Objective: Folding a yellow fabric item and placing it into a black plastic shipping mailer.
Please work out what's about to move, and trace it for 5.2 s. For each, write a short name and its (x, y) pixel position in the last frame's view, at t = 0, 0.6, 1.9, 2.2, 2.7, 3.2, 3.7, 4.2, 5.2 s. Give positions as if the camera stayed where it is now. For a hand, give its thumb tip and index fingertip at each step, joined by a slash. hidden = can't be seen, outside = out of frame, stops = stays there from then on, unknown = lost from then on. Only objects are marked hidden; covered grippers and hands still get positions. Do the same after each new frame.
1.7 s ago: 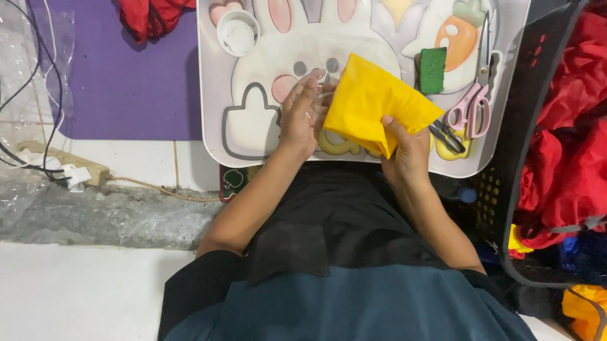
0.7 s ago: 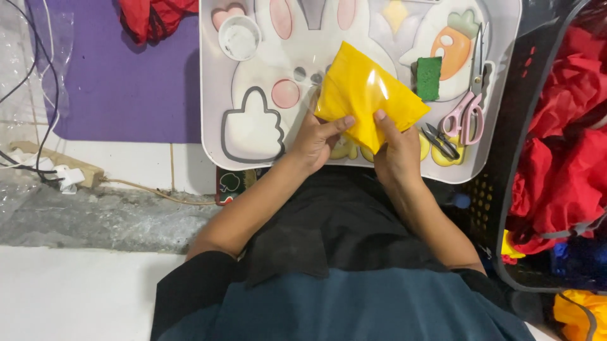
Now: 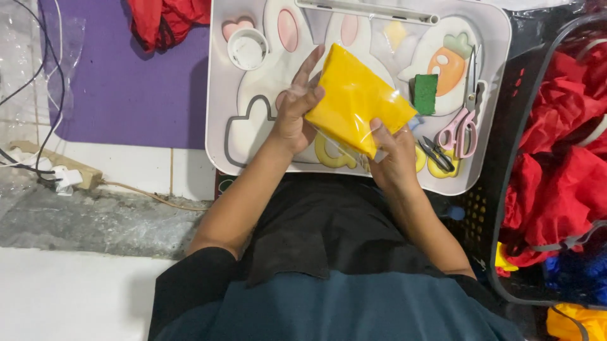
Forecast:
yellow fabric item in clear plastic bag: (358, 99) (364, 109) (365, 102) (360, 110) (362, 120) (332, 102) (366, 94) (359, 84) (340, 128)
left hand: (321, 92)/(323, 50) (326, 91)/(338, 51) (323, 75)/(331, 41) (303, 62)/(301, 27) (379, 117)/(382, 88) (412, 156)/(421, 140) (358, 122)/(335, 105) (362, 125)/(337, 85) (323, 138)/(322, 86)
right hand: (376, 119)/(374, 99) (395, 113)/(392, 93) (386, 116)/(395, 93) (387, 116)/(389, 90) (366, 123)/(369, 127) (368, 119)/(377, 120) (381, 105)/(385, 86) (377, 105)/(381, 90) (355, 136)/(361, 117)

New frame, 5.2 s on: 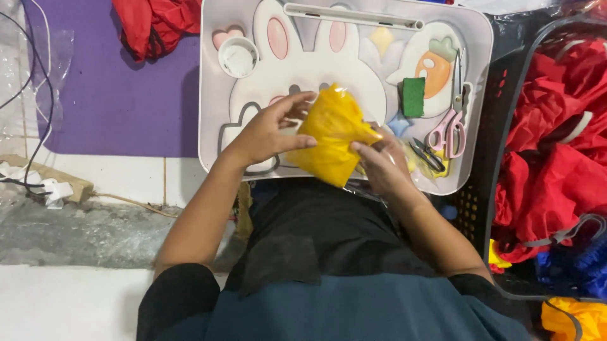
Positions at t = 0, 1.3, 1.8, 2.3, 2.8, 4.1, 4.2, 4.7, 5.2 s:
yellow fabric item in clear plastic bag: (332, 135) (342, 113) (341, 111) (340, 112) (339, 115) (346, 119) (348, 113) (350, 83) (351, 83)
left hand: (316, 146)/(314, 95) (284, 122)/(274, 101) (347, 124)/(352, 85) (344, 123)/(348, 87) (342, 124)/(347, 90) (303, 115)/(309, 106) (307, 110)/(307, 104) (312, 80)/(308, 73) (314, 73)/(307, 69)
right hand: (348, 143)/(353, 124) (354, 129)/(374, 97) (342, 127)/(360, 88) (339, 126)/(355, 90) (341, 127)/(353, 89) (378, 153)/(381, 105) (370, 146)/(387, 102) (379, 102)/(383, 102) (377, 103)/(382, 106)

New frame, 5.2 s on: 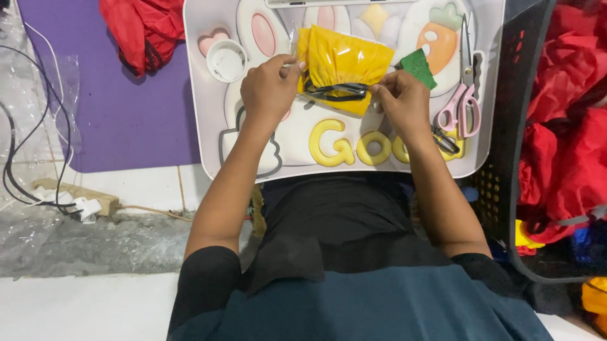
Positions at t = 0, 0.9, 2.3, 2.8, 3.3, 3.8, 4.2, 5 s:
left hand: (301, 63)/(295, 60) (342, 54)/(340, 22) (332, 54)/(335, 26) (332, 54)/(335, 26) (331, 54)/(334, 26) (331, 52)/(333, 25) (334, 61)/(336, 29) (334, 44)/(335, 6)
right hand: (373, 86)/(379, 89) (335, 73)/(349, 33) (336, 71)/(345, 35) (336, 71)/(344, 35) (336, 71)/(343, 36) (336, 70)/(342, 35) (339, 70)/(343, 34) outside

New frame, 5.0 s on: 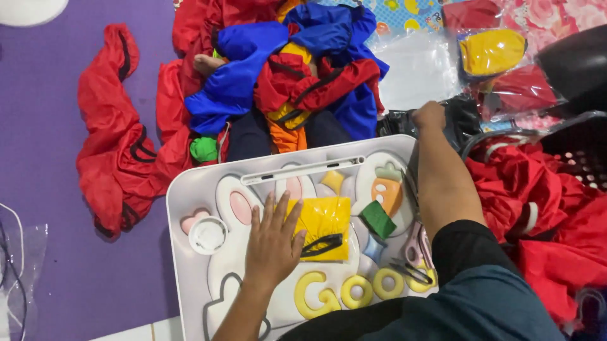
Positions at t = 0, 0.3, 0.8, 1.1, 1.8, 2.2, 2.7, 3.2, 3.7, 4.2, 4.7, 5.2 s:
yellow fabric item in clear plastic bag: (319, 228) (319, 228) (319, 228) (319, 228) (319, 228) (319, 228) (315, 281) outside outside outside outside outside
black plastic shipping mailer: (446, 119) (436, 116) (434, 118) (437, 120) (437, 125) (411, 85) (327, 227) (291, 292) (302, 309) (218, 271) (194, 266) (206, 272)
left hand: (305, 231)/(301, 201) (304, 229)/(299, 198) (303, 228)/(298, 197) (303, 229)/(299, 198) (303, 235)/(295, 214) (295, 242)/(294, 220) (271, 258)/(281, 236) (274, 280)/(269, 247) (277, 329)/(280, 295) (203, 279)/(200, 267) (198, 287)/(194, 281) (207, 276)/(218, 261)
right hand: (419, 116)/(427, 112) (408, 137)/(416, 134) (394, 142)/(408, 139) (408, 129)/(414, 132) (444, 94)/(448, 93) (434, 69)/(431, 57) (335, 226)/(338, 221) outside (341, 259)/(343, 246) (339, 221)/(347, 205) (361, 233)/(373, 227) (326, 263)/(350, 239)

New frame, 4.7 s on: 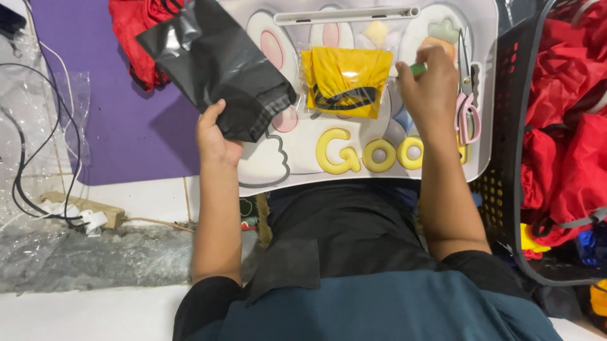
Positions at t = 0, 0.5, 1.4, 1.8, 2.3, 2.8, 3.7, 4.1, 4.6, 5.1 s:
yellow fabric item in clear plastic bag: (345, 81) (343, 84) (337, 92) (380, 95) (370, 121) (373, 125) (361, 158) (331, 159) (326, 148) (331, 146)
black plastic shipping mailer: (220, 68) (232, 61) (274, 69) (279, 71) (280, 71) (290, 74) (294, 72) (311, 76) (309, 79) (295, 83)
left hand: (223, 104)/(220, 100) (233, 79)/(244, 73) (296, 91)/(291, 80) (294, 83)/(290, 77) (297, 84)/(300, 78) (301, 92)/(318, 82) (276, 85)/(299, 70) (286, 86)/(314, 80) (312, 124)/(317, 96) (328, 142)/(326, 120)
right hand: (399, 63)/(414, 59) (354, 98)/(384, 79) (333, 96)/(356, 87) (405, 104)/(435, 89) (383, 125)/(404, 109) (375, 126)/(391, 109) (377, 158)/(383, 112) (362, 160)/(351, 124) (352, 155)/(340, 119) (358, 155)/(352, 108)

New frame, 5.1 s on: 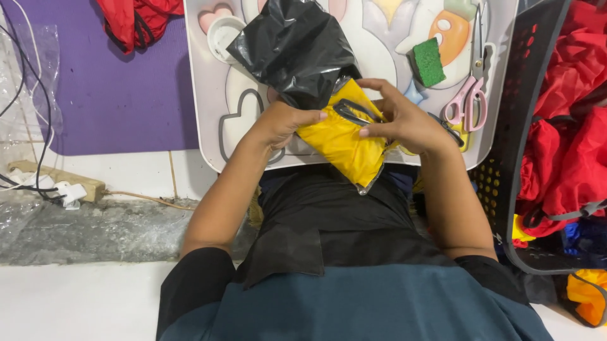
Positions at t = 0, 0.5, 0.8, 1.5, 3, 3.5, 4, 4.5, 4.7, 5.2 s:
yellow fabric item in clear plastic bag: (346, 133) (350, 88) (360, 77) (385, 95) (373, 105) (371, 107) (369, 110) (365, 116) (363, 122) (366, 129)
black plastic shipping mailer: (294, 52) (262, 41) (261, 40) (273, 49) (295, 54) (278, 59) (277, 57) (272, 70) (275, 73) (279, 89)
left hand: (327, 121)/(325, 96) (320, 84)/(310, 69) (320, 82)/(309, 65) (283, 66)/(296, 61) (315, 133)/(317, 135) (342, 77)/(341, 65) (345, 71)/(346, 65) (348, 67)/(347, 67) (346, 63)/(346, 68) (346, 71)/(351, 77)
right hand: (360, 137)/(356, 84) (414, 109)/(403, 72) (400, 112)/(412, 71) (398, 97)/(419, 77) (377, 105)/(398, 80) (375, 107)/(395, 71) (375, 106)/(387, 75) (371, 107)/(386, 64) (371, 111)/(366, 83) (373, 113)/(351, 92)

